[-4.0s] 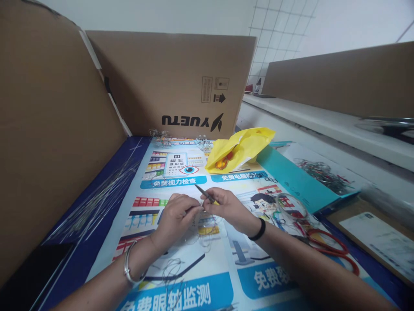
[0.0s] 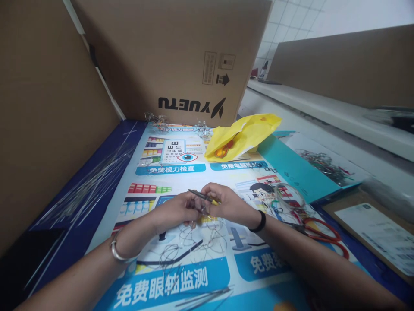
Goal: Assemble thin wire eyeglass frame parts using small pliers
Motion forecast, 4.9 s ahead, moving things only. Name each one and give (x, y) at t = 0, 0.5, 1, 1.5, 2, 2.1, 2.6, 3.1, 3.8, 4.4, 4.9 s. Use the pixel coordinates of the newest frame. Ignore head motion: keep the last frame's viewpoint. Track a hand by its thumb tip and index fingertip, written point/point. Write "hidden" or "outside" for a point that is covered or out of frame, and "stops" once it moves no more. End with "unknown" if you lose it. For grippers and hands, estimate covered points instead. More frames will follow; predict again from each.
small yellow-handled pliers: (205, 197) (204, 192) (200, 194) (201, 197) (203, 199) (204, 197) (205, 190) (212, 198) (217, 202) stops
thin wire frame piece: (201, 211) (199, 209) (197, 211) (198, 212) (199, 211) (199, 210) (201, 205) (196, 199) stops
left hand: (202, 218)/(205, 211) (203, 218)/(209, 201) (208, 217)/(211, 207) (204, 219)/(206, 212) (202, 216)/(202, 203) (203, 215)/(203, 205) (205, 211)/(201, 203) (199, 207)/(196, 198) (197, 209)/(199, 196) (198, 208)/(198, 197) (198, 206)/(196, 194)
right hand: (206, 210)/(202, 201) (200, 206)/(202, 195) (197, 204)/(198, 196) (201, 206)/(198, 198) (202, 207)/(201, 200) (202, 207)/(202, 201) (202, 203)/(204, 197) (210, 205)/(210, 202) (219, 206)/(223, 204) (218, 205)/(223, 205) (218, 206)/(218, 206)

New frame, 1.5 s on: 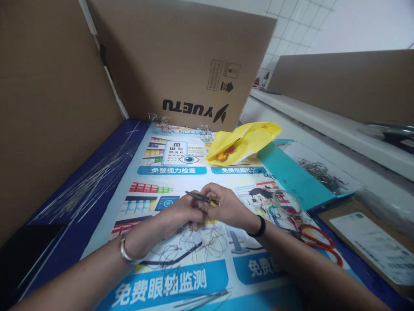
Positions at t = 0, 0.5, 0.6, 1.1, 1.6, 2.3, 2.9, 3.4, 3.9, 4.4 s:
small yellow-handled pliers: (203, 199) (204, 201) (205, 199) (207, 192) (214, 201) (218, 205) (215, 205) (216, 205) (215, 210) (215, 213)
thin wire frame piece: (200, 213) (200, 213) (201, 212) (202, 207) (198, 201) (201, 203) (201, 203) (199, 202) (202, 207) (202, 212)
left hand: (205, 221)/(208, 214) (203, 218)/(203, 205) (204, 216)/(204, 207) (207, 213)/(202, 205) (201, 209)/(198, 200) (199, 210)/(201, 198) (199, 210)/(200, 199) (200, 208)/(199, 196) (202, 217)/(202, 204) (200, 222)/(203, 209)
right hand: (202, 208)/(201, 200) (203, 209)/(202, 202) (204, 209)/(203, 203) (204, 205)/(205, 200) (212, 208)/(212, 204) (220, 209)/(224, 207) (219, 207)/(224, 208) (218, 209)/(219, 209) (223, 206)/(223, 205) (223, 205)/(223, 208)

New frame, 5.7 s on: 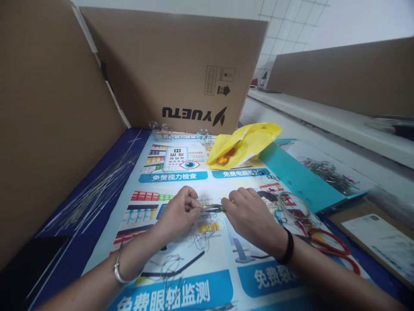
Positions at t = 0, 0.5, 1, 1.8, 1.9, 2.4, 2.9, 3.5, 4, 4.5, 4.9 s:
right hand: (228, 208)/(228, 210) (227, 208)/(226, 210) (226, 208)/(223, 205) stops

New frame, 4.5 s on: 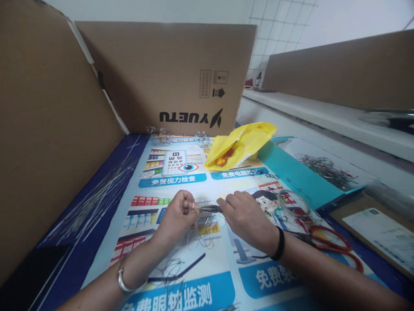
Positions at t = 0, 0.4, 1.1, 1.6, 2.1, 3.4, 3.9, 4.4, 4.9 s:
thin wire frame piece: (197, 209) (198, 209) (201, 209) (200, 211) (200, 210) (199, 211) (206, 209) (205, 210) (204, 206)
left hand: (199, 212)/(193, 203) (199, 213)/(193, 203) (203, 211)/(196, 202) (204, 212)/(196, 203) (203, 210)/(195, 203) (202, 212)/(195, 205) (203, 213)/(205, 209) (201, 212)/(205, 216) (197, 205)/(200, 209)
right hand: (225, 208)/(219, 204) (226, 207)/(220, 204) (233, 204)/(226, 202) (234, 210)/(229, 212) (232, 211)/(229, 213) (232, 213)/(228, 216) (234, 211)/(231, 213) (232, 211)/(230, 214) (235, 205)/(233, 208)

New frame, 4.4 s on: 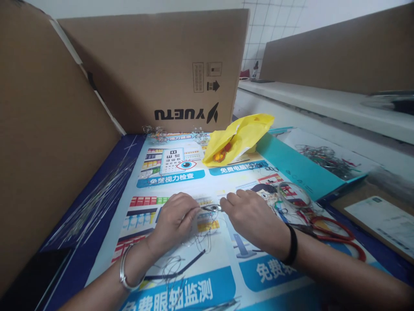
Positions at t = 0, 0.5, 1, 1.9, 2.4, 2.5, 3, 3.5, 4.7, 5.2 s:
thin wire frame piece: (202, 207) (201, 203) (201, 205) (196, 204) (197, 210) (196, 211) (198, 213) (199, 212) (193, 214) (189, 212)
left hand: (198, 210)/(202, 213) (194, 202)/(197, 206) (196, 206)/(199, 209) (187, 192)/(193, 194) (189, 210)/(187, 211) (190, 211)/(188, 213) (193, 210)/(193, 202) (196, 208)/(190, 214) (189, 211)/(190, 212) (185, 204)/(187, 206)
right hand: (230, 207)/(228, 210) (233, 200)/(231, 203) (231, 205)/(228, 208) (228, 204)/(226, 204) (225, 205)/(223, 205) (226, 206)/(223, 204) (225, 208)/(223, 207) (225, 210)/(222, 212) (220, 207)/(218, 206) (219, 206)/(216, 203)

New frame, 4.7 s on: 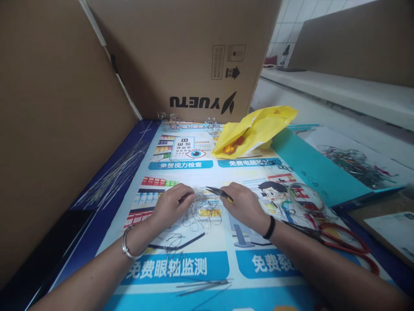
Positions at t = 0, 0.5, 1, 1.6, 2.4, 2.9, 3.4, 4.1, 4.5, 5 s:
small yellow-handled pliers: (221, 193) (219, 192) (202, 233) (195, 234) (215, 202) (216, 203) (212, 207) (226, 204) (219, 205) (204, 223)
thin wire frame piece: (173, 240) (173, 240) (173, 240) (173, 240) (197, 202) (194, 200) (194, 198) (208, 218) (200, 211) (191, 208)
left hand: (193, 196)/(194, 197) (190, 189)/(192, 192) (178, 178)/(182, 179) (175, 179)/(180, 180) (190, 200)/(191, 207) (186, 189)/(192, 196) (187, 195)/(193, 200) (206, 214)/(212, 206) (195, 206)/(201, 203) (185, 196)/(190, 200)
right hand: (224, 197)/(223, 196) (223, 196)/(221, 193) (212, 231)/(212, 237) (210, 233)/(206, 237) (225, 203)/(224, 205) (215, 209)/(221, 215) (207, 214)/(208, 227) (213, 209)/(215, 216) (209, 212)/(206, 219) (199, 227)/(199, 249)

